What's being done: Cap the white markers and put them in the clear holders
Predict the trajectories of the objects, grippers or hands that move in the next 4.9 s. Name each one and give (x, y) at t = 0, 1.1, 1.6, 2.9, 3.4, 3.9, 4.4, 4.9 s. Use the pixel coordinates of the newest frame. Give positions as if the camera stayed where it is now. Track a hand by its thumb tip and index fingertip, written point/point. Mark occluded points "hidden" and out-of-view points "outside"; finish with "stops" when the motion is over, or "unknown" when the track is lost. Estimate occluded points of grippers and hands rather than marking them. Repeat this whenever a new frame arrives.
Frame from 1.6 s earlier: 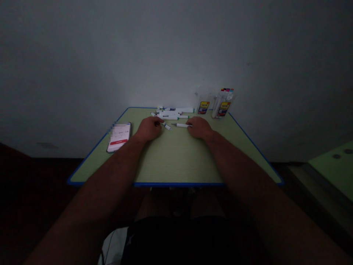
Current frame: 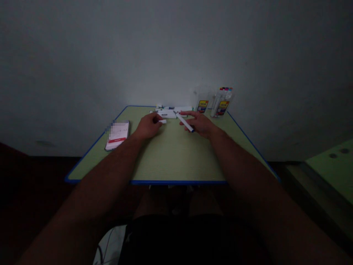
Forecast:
white marker with purple end: (185, 122) (184, 121) (186, 120) (182, 119) (183, 117) (185, 118) (180, 128) (168, 129)
right hand: (183, 123)/(180, 116) (184, 124)/(181, 122) (185, 121)/(181, 120) (187, 123)/(185, 121) (187, 120)/(186, 117) (190, 123)/(184, 118) (188, 122)/(185, 120) (179, 127)/(174, 127)

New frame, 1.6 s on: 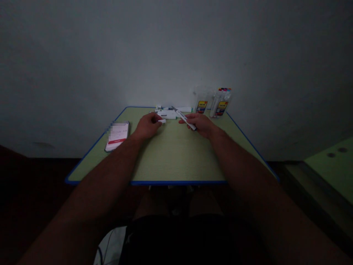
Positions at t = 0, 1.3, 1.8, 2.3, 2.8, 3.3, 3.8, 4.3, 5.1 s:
white marker with purple end: (186, 120) (182, 119) (183, 117) (184, 118) (180, 128) (167, 130) (168, 130) (172, 130) (186, 124)
white marker cap with purple tip: (162, 121) (160, 119) (160, 119) (159, 119) (160, 119) (158, 121) (157, 118) stops
right hand: (184, 122)/(181, 120) (186, 123)/(184, 121) (187, 121)/(186, 117) (190, 123)/(184, 118) (187, 122)/(184, 120) (179, 128)/(174, 127) (169, 134)/(169, 126) (174, 133)/(174, 130) (184, 122)/(183, 122)

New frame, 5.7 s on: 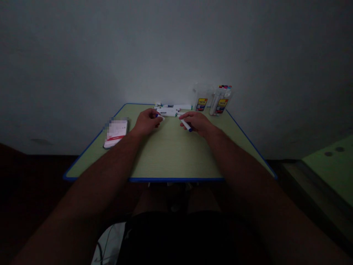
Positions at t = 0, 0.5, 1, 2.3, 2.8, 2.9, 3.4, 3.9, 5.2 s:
white marker with purple end: (185, 124) (184, 123) (184, 124) (178, 122) (177, 123) stops
left hand: (163, 118)/(159, 117) (164, 120)/(162, 117) (164, 121)/(162, 116) (161, 120)/(159, 114) (164, 124)/(162, 117) (165, 124)/(162, 117) (166, 126)/(164, 119) (170, 126)/(168, 119) (164, 122)/(165, 119)
right hand: (184, 122)/(179, 118) (182, 122)/(180, 120) (180, 123)/(181, 121) (182, 126)/(180, 123) (181, 127)/(179, 125) (181, 127)/(179, 125) (181, 127)/(178, 125) (182, 126)/(177, 124) (177, 120)/(176, 121)

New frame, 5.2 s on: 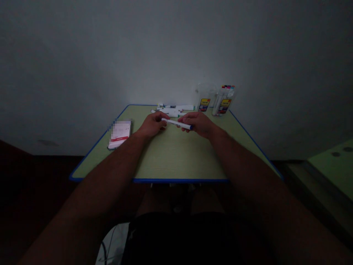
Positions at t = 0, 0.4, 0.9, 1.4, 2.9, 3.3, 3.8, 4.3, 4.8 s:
white marker with purple end: (178, 124) (176, 118) (174, 115) stops
right hand: (179, 121)/(179, 121) (186, 119)/(182, 116) (186, 111)/(185, 112) (188, 114)/(188, 112) (190, 114)/(194, 113) (190, 114)/(193, 113) (189, 115)/(193, 114) (189, 115)/(191, 115) (189, 116)/(191, 116)

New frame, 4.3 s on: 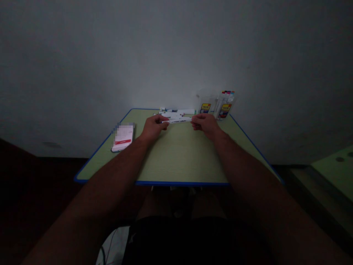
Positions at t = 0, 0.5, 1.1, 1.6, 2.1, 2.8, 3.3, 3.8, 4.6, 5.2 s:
white marker with purple end: (178, 120) (177, 120) (176, 120) (171, 120) (164, 116) (164, 114) (171, 121) (176, 122) (223, 94) (253, 77)
white marker cap with purple tip: (166, 121) (165, 120) (165, 118) (159, 116) (151, 112) (155, 107) (181, 116) (186, 119) (237, 85) (266, 65)
left hand: (169, 123)/(168, 121) (168, 122)/(167, 120) (173, 125)/(171, 118) (176, 124)/(173, 119) (165, 117)/(165, 114) (168, 117)/(166, 114) (171, 125)/(174, 120) (172, 127)/(175, 121) (174, 131)/(177, 127) (175, 134)/(177, 129)
right hand: (190, 119)/(193, 119) (191, 120)/(192, 120) (189, 122)/(189, 125) (185, 126)/(183, 124) (184, 127)/(180, 119) (184, 121)/(184, 120) (183, 122)/(184, 117) (187, 119)/(189, 116) (240, 79)/(242, 77) (273, 61)/(275, 53)

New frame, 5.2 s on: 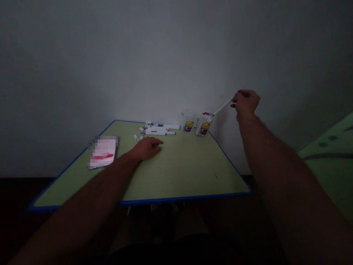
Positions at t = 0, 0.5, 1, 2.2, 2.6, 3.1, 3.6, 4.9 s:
white marker with purple end: (224, 105) hidden hidden (207, 123) stops
white marker cap with purple tip: (233, 98) hidden hidden (210, 115) stops

